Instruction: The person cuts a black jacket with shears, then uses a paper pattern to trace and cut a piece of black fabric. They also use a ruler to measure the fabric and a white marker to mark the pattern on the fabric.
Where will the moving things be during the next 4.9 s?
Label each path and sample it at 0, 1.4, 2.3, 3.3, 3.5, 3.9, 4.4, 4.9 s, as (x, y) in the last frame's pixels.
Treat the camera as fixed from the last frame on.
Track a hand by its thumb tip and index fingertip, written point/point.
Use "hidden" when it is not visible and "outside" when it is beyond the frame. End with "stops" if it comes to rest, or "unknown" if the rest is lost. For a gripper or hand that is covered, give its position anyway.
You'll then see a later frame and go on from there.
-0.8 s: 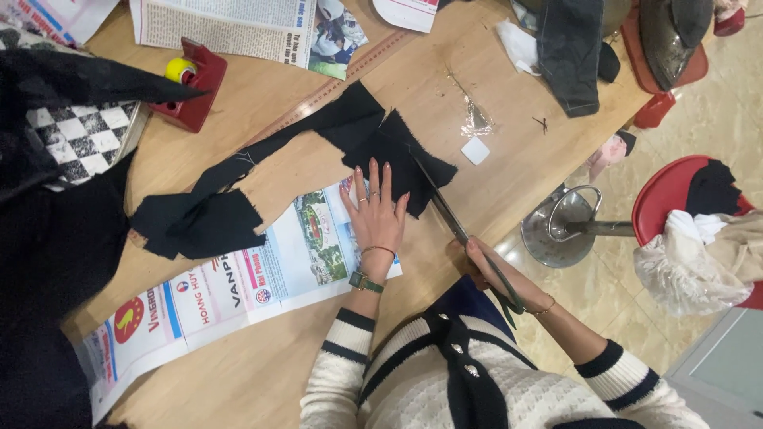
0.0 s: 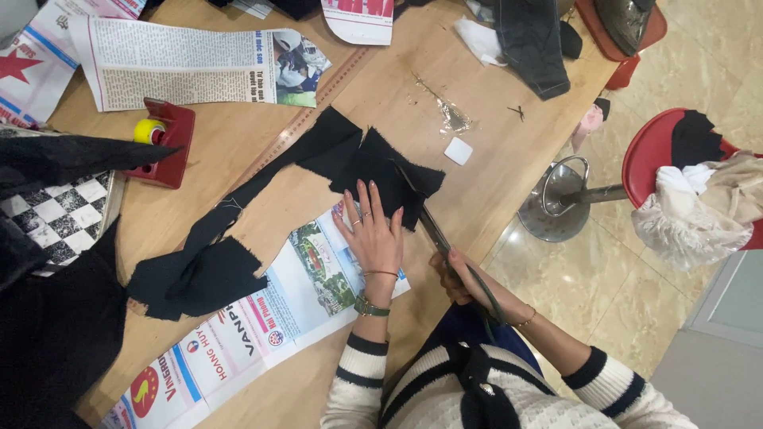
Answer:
large tailor's shears: (442, 244) (438, 244) (461, 182) (462, 177) (462, 177) (496, 176) (551, 231) (505, 235)
left hand: (402, 210)/(374, 185) (405, 213)/(373, 188) (406, 213)/(374, 189) (407, 213)/(376, 188) (407, 214)/(375, 188) (416, 209)/(377, 189) (418, 236)/(413, 224) (426, 216)/(429, 220)
right hand: (451, 242)/(431, 267) (449, 234)/(427, 262) (461, 179)/(447, 196) (456, 174)/(441, 183) (454, 171)/(442, 180) (518, 174)/(489, 198) (577, 239)/(568, 258) (522, 241)/(493, 233)

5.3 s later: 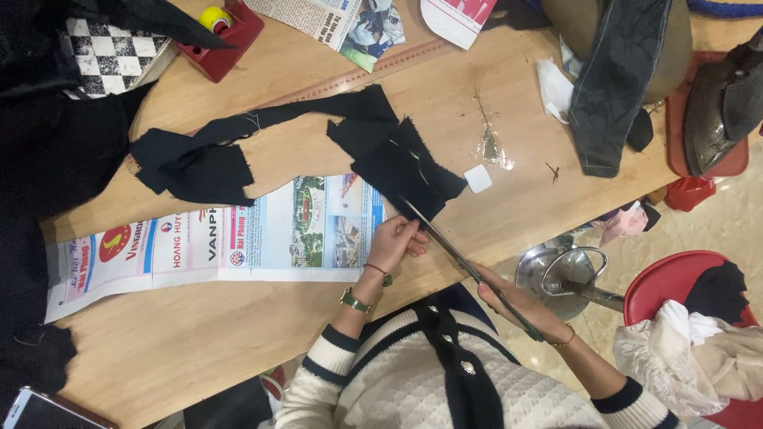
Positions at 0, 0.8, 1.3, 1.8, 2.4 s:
large tailor's shears: (467, 267) (446, 262) (428, 258) (413, 256) (395, 236)
left hand: (417, 222)/(419, 229) (411, 224)/(413, 233) (400, 223)/(404, 228) (386, 219)/(393, 226) (380, 217)/(385, 225)
right hand: (477, 279)/(464, 264) (451, 264)/(439, 285) (433, 261)/(421, 286) (420, 254)/(397, 271) (397, 238)/(392, 274)

